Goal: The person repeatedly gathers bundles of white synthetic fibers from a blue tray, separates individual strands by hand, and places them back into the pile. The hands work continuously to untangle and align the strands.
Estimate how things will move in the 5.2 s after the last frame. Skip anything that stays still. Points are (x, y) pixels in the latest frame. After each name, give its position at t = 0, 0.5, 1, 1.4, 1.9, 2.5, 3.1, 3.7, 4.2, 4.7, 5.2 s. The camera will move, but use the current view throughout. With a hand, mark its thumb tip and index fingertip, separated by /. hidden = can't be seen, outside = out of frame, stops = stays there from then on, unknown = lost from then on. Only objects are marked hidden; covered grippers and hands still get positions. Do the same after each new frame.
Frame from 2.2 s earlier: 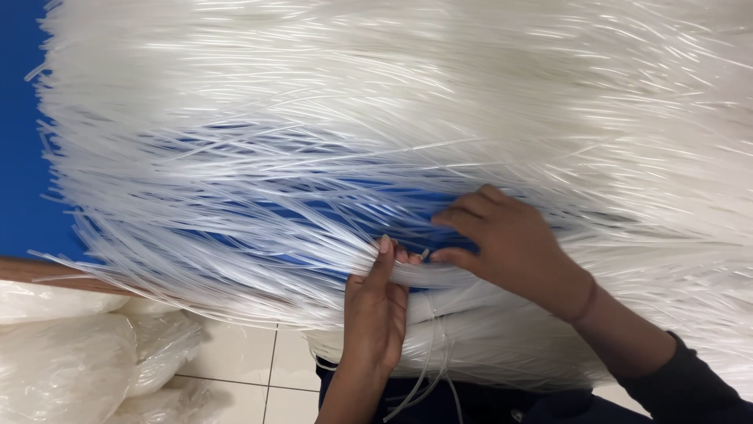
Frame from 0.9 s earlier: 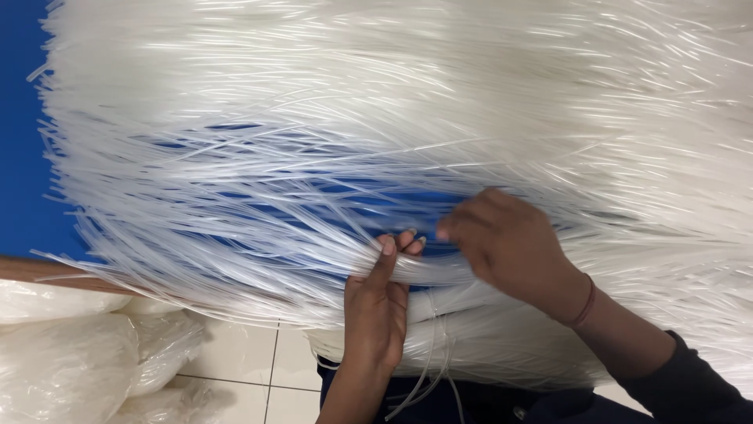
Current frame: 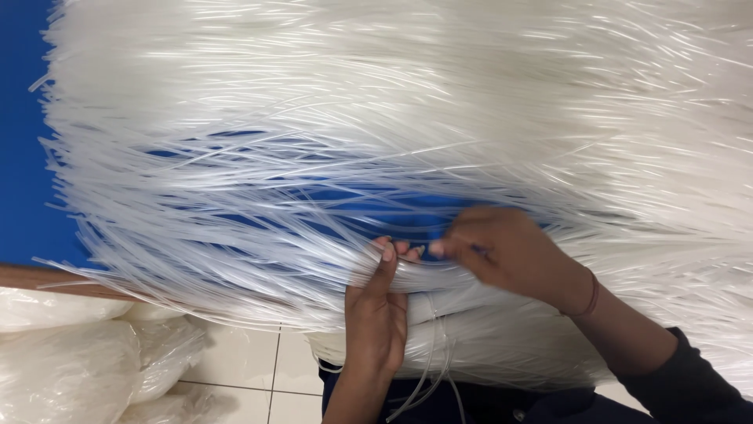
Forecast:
left hand: (387, 252)/(390, 243) (387, 250)/(389, 240) (387, 246)/(391, 239) (383, 248)/(389, 237) (387, 247)/(390, 242) (389, 249)/(390, 245) (391, 248)/(389, 245) (390, 243)/(391, 243) (389, 245)/(389, 244) (391, 246)/(390, 242) (385, 251)/(391, 268)
right hand: (436, 263)/(436, 251) (439, 264)/(440, 257) (443, 258)/(443, 256) (435, 240)/(441, 235) (456, 224)/(457, 223) (438, 247)/(442, 219) (438, 236)/(440, 232) (449, 223)/(448, 225) (438, 236)/(443, 230) (444, 236)/(450, 233) (441, 263)/(441, 250)

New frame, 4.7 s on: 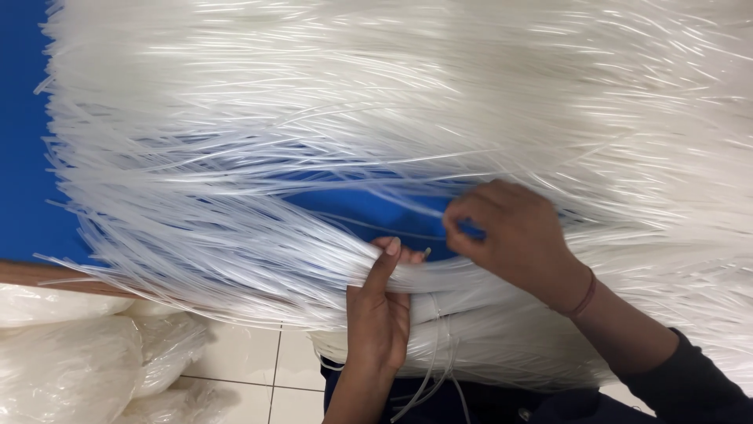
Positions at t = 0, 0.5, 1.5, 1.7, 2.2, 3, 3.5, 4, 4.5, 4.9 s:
bundle of white plastic strands: (407, 277) (407, 286) (407, 273) (407, 270) (405, 269) (403, 277) (375, 266) (323, 281) (175, 289) (102, 225)
left hand: (393, 243)/(393, 240) (387, 249)/(393, 265) (388, 237)/(394, 240) (384, 236)/(392, 231) (383, 237)/(392, 234) (382, 237)/(390, 242) (393, 249)/(408, 259) (409, 257)/(407, 266) outside (213, 173)/(187, 155)
right hand: (446, 234)/(452, 230) (443, 261)/(443, 248) (450, 228)/(445, 227) (439, 261)/(443, 259) (449, 222)/(444, 221) (428, 240)/(438, 229) (315, 284)/(397, 270) outside (82, 305)/(48, 207) (48, 269)/outside

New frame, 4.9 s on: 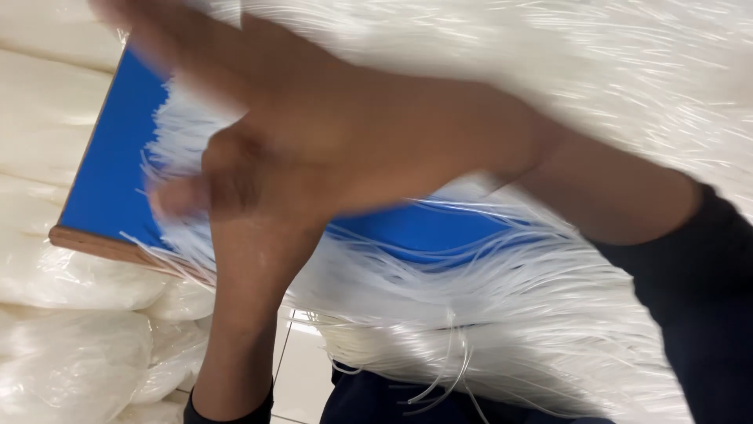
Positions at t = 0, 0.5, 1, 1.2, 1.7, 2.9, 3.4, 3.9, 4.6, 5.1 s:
bundle of white plastic strands: (265, 177) (254, 162) (395, 271) (430, 267) (452, 264) (449, 280) (453, 282) (468, 253) (476, 255) (476, 263)
thin white tie strand: hidden hidden hidden hidden hidden hidden hidden hidden (483, 294) (503, 308)
left hand: (353, 150)/(329, 137) (294, 146)/(256, 121) unknown
right hand: (248, 192)/(198, 34) (242, 212)/(196, 26) (435, 302)/(426, 282) (477, 266)/(476, 257) (483, 280)/(486, 263) unknown

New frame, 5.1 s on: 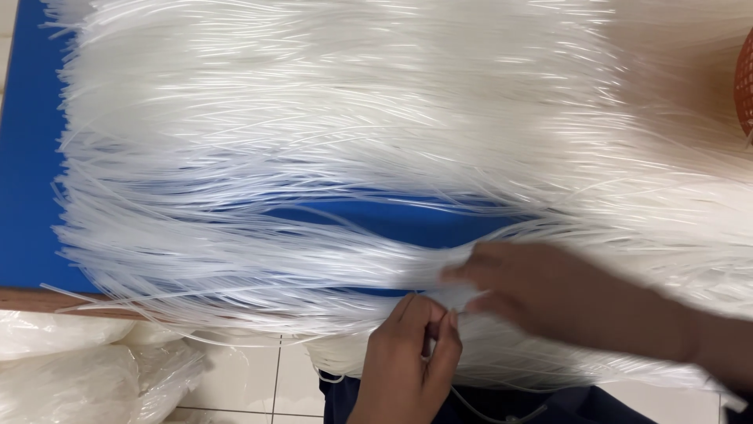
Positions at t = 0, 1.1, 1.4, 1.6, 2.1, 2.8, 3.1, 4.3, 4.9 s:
bundle of white plastic strands: (424, 266) (440, 254) (430, 263) (428, 264) (422, 262) (426, 260) (439, 259) (427, 262) (419, 269)
thin white tie strand: (454, 312) (449, 255) (436, 261) (433, 257) (421, 262) (428, 265) (443, 268) (428, 265) (418, 264)
left hand: (454, 319)/(441, 333) (449, 277)/(451, 281) (443, 278)/(440, 270) (438, 274)/(430, 281) (420, 273)/(419, 270) (423, 286)/(427, 282) (435, 332)/(447, 321) (427, 273)/(418, 266) (413, 267)/(419, 266)
right hand: (482, 295)/(457, 261) (458, 281)/(453, 268) (451, 267)/(447, 235) (446, 263)/(449, 233) (443, 287)/(433, 255) (438, 263)/(434, 259) (442, 225)/(441, 228) (429, 268)/(418, 258) (427, 261)/(426, 252)

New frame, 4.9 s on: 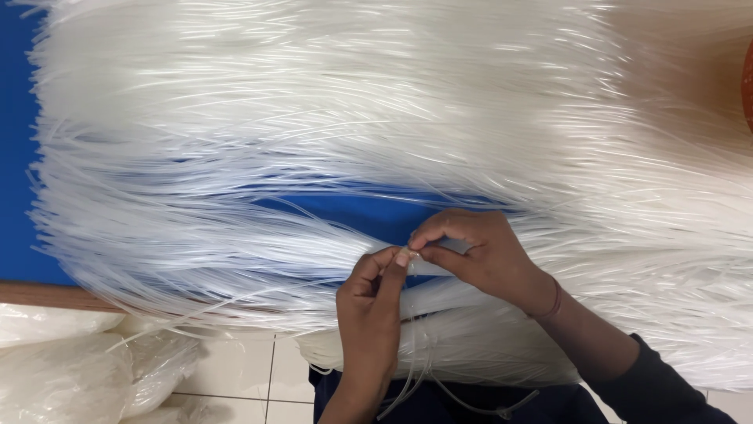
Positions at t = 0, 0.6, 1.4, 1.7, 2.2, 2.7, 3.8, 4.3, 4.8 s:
bundle of white plastic strands: (409, 261) (408, 264) (411, 293) stops
thin white tie strand: (411, 256) (409, 271) (418, 298) stops
left hand: (404, 259)/(412, 257) (406, 317)/(405, 314) (407, 252)/(402, 240) (375, 243)/(382, 228) (368, 231)/(389, 225) (370, 238)/(387, 233) (374, 244)/(386, 238) stops
right hand: (419, 252)/(418, 243) (419, 240)/(413, 237) (426, 222)/(433, 216) (439, 217)/(433, 215) (425, 261)/(413, 252) (430, 231)/(432, 209) (435, 231)/(437, 210) (433, 258)/(429, 256) (435, 252)/(432, 247)

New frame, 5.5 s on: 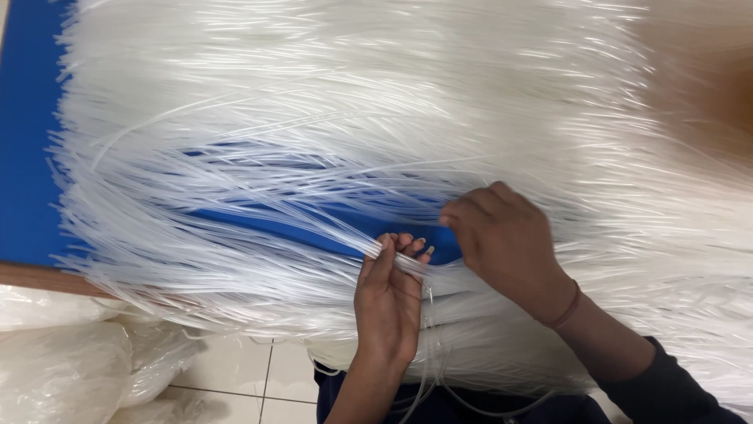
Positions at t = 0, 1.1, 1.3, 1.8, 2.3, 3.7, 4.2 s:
right hand: (445, 223)/(445, 222) (450, 220)/(456, 216) (436, 263)/(438, 260) (448, 237)/(445, 236) (456, 220)/(454, 220) (445, 242)/(451, 236) (446, 226)/(456, 214)

